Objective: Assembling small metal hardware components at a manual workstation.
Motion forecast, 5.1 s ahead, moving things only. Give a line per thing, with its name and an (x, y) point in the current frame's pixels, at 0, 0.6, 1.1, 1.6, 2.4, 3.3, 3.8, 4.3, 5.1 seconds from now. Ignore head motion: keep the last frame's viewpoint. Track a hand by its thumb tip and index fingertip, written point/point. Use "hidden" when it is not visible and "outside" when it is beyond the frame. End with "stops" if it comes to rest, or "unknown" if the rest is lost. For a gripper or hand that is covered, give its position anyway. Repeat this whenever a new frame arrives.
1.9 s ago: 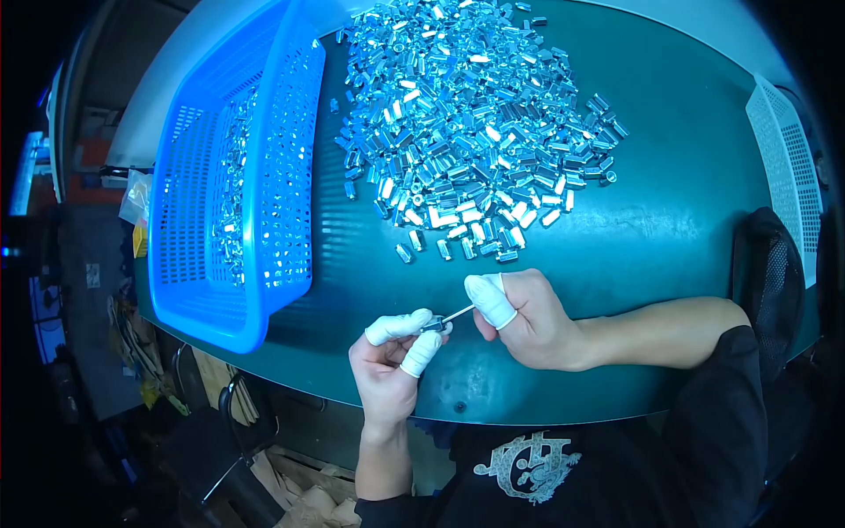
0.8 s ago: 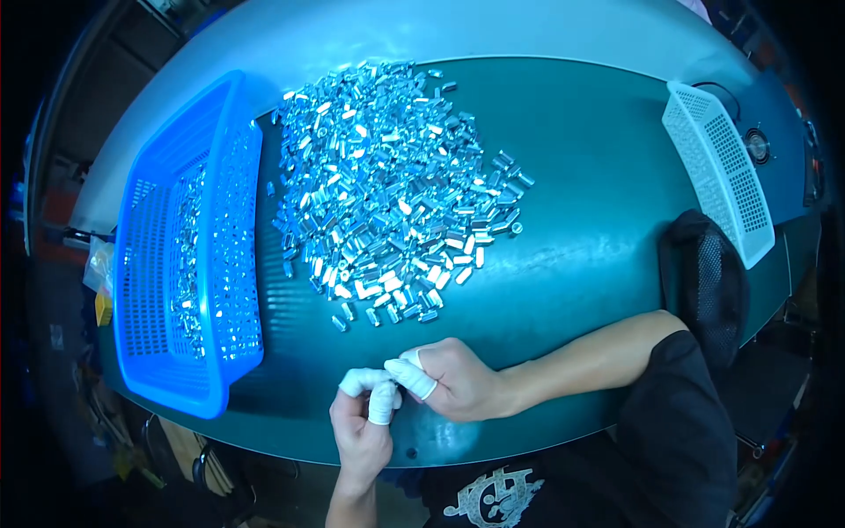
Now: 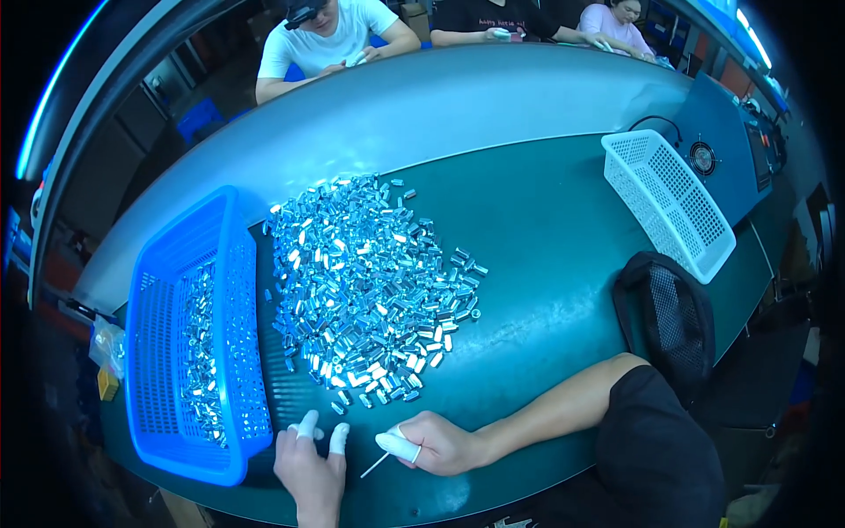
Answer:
thin metal rod: (376, 465) (377, 449) (381, 422) (384, 410) (386, 420) (381, 435) (385, 418) (388, 407) (409, 390)
silver hex coupling nut: hidden (335, 399) (346, 411) (353, 414) (371, 427) (387, 433) (381, 420) (380, 413) hidden
left hand: (335, 431)/(315, 418) (341, 408)/(329, 403) (356, 418)/(341, 404) (357, 424)/(350, 408) (373, 436)/(368, 426) (391, 439)/(385, 429) (382, 424)/(386, 429) (380, 419)/(371, 409) (342, 400)/(329, 395)
right hand: (386, 444)/(414, 457) (385, 429)/(410, 439) (396, 400)/(414, 424) (400, 393)/(408, 410) (398, 407)/(416, 424) (392, 415)/(417, 439) (389, 409)/(406, 429) (390, 386)/(408, 419) (434, 372)/(443, 406)

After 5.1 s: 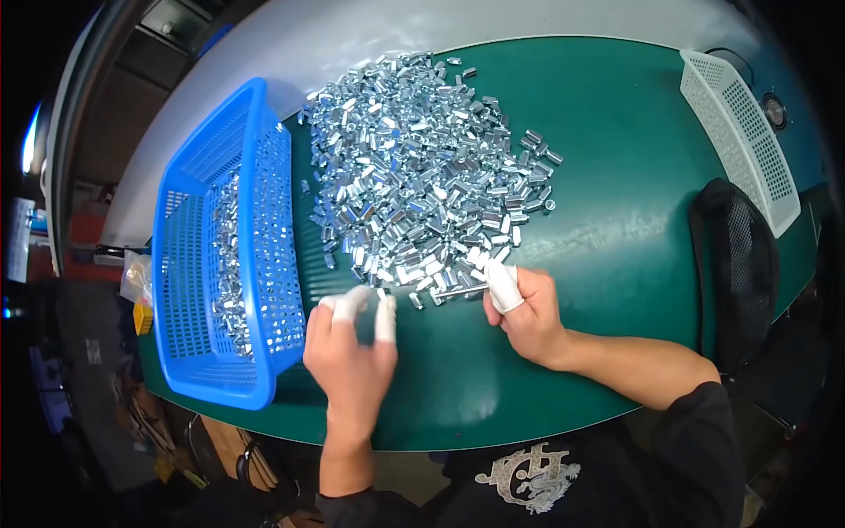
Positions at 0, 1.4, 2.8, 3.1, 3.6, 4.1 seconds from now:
thin metal rod: (462, 290) (455, 334) (447, 336) (444, 336) (440, 336) (449, 327)
silver hex coupling nut: (380, 293) (433, 344) (218, 334) hidden hidden hidden
silver hex coupling nut: hidden hidden hidden hidden (376, 288) (420, 314)
left hand: (382, 301)/(368, 295) (449, 349)/(429, 332) (222, 348)/(199, 333) (370, 292)/(366, 265) (377, 300)/(372, 288) (419, 326)/(414, 305)
right hand: (494, 271)/(500, 313) (476, 312)/(491, 348) (470, 308)/(489, 348) (468, 311)/(487, 345) (462, 316)/(478, 349) (478, 314)/(490, 339)

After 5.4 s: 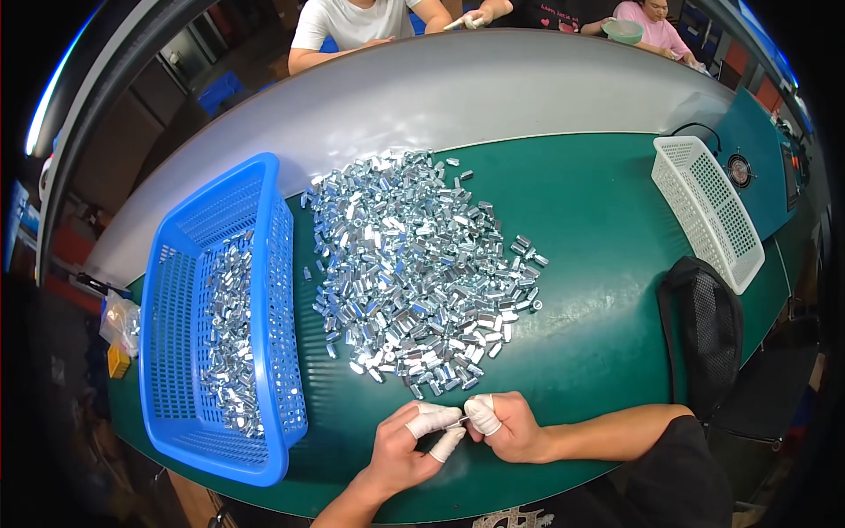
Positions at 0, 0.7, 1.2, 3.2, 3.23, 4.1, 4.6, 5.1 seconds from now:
thin metal rod: (458, 421) (454, 410) (450, 413) (462, 398) (464, 392) (457, 410) (477, 403) (467, 394)
silver hex coupling nut: hidden hidden hidden hidden hidden hidden (416, 381) (430, 396)
left hand: (464, 432)/(457, 414) (430, 430)/(427, 430) (396, 420)/(379, 415) (423, 431)/(429, 428) (399, 435)/(402, 431) (410, 368)/(390, 362) (420, 389)/(408, 382) (430, 400)/(424, 389)
right hand: (469, 407)/(477, 429) (479, 384)/(485, 422) (472, 394)/(482, 424) (486, 373)/(490, 414) (484, 374)/(489, 414) (482, 391)/(491, 421) (498, 386)/(494, 406) (499, 373)/(496, 405)

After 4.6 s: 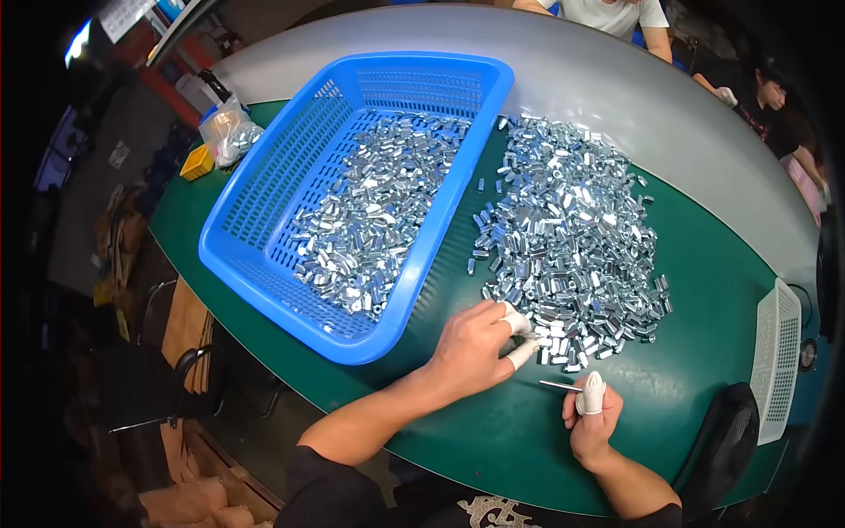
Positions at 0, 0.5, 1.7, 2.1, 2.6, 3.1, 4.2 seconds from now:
thin metal rod: (561, 385) (567, 371) (556, 383) (574, 384) (572, 369) (558, 376) (556, 395)
blue perforated basket: (357, 201) (357, 201) (357, 201) (357, 201) (357, 201) (348, 188) (239, 208)
silver hex coupling nut: (531, 335) (541, 355) (562, 384) (569, 386) hidden hidden hidden
left hand: (528, 344)/(524, 332) (535, 359)/(543, 346) (556, 383)/(553, 375) (551, 390)/(562, 377) (385, 270)/(327, 207) (416, 278)/(397, 276) (209, 299)/(190, 308)
right hand: (591, 380)/(570, 396) (605, 369)/(578, 396) (591, 380)/(565, 405) (597, 372)/(566, 395) (603, 363)/(582, 370) (581, 360)/(583, 391) (583, 385)/(568, 401)

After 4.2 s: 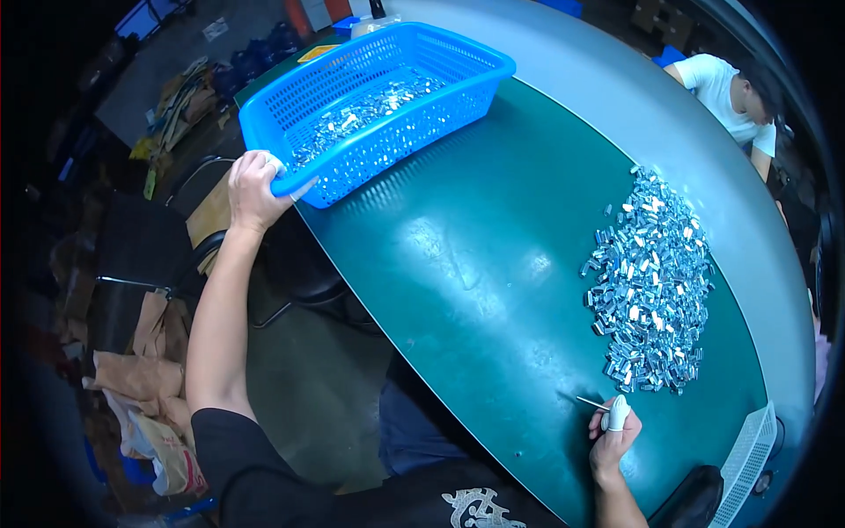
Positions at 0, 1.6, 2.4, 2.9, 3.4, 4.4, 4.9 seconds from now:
thin metal rod: (594, 404) (599, 378) (583, 388) (575, 400) (564, 401) (604, 389) (613, 382)
blue perforated basket: (370, 112) (375, 91) stops
solid blue plastic tray: hidden hidden (314, 237) (483, 185) (520, 195) stops
silver hex coupling nut: hidden hidden hidden (586, 288) (586, 288) (569, 294) (580, 369)
right hand: (622, 402)/(600, 414) (624, 368)/(611, 388) (612, 385)/(593, 399) (604, 397)/(586, 417) (587, 399)/(581, 422) (631, 394)/(607, 413) (639, 389)/(611, 409)

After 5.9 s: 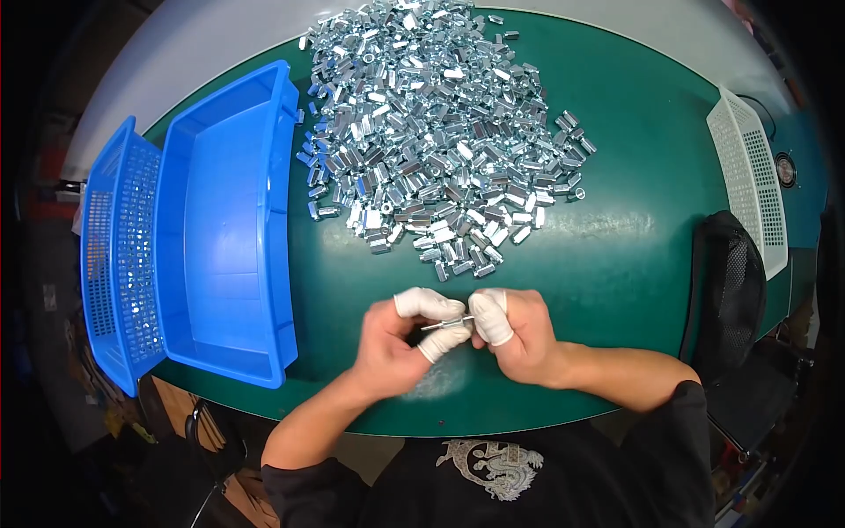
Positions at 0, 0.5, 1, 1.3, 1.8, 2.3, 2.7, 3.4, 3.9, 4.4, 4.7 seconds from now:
thin metal rod: (449, 322) (467, 318) (475, 300) (462, 311) (461, 316) (475, 290) (471, 301) (461, 317) stops
silver hex coupling nut: (452, 322) (460, 314) (318, 282) (237, 260) (229, 265) stops
silver hex coupling nut: hidden hidden hidden hidden (384, 246) (430, 290) (448, 306) (460, 318) (461, 320) (221, 211) (221, 211)
left hand: (458, 335)/(454, 315) (452, 329)/(448, 311) (361, 314)/(352, 313) (229, 297)/(197, 290) (394, 250)/(361, 254) (425, 302)/(439, 278) (446, 316)/(450, 294) (462, 329)/(462, 306) (467, 323)/(462, 311) (337, 258)/(301, 234) (420, 255)/(392, 236)
right hand: (484, 297)/(487, 330) (492, 299)/(491, 331) (518, 275)/(499, 310) (500, 288)/(496, 323) (495, 296)/(494, 327) (520, 272)/(508, 311) (504, 282)/(497, 318) (481, 299)/(487, 326) (494, 292)/(499, 330) (500, 290)/(499, 326) (496, 294)/(494, 323)

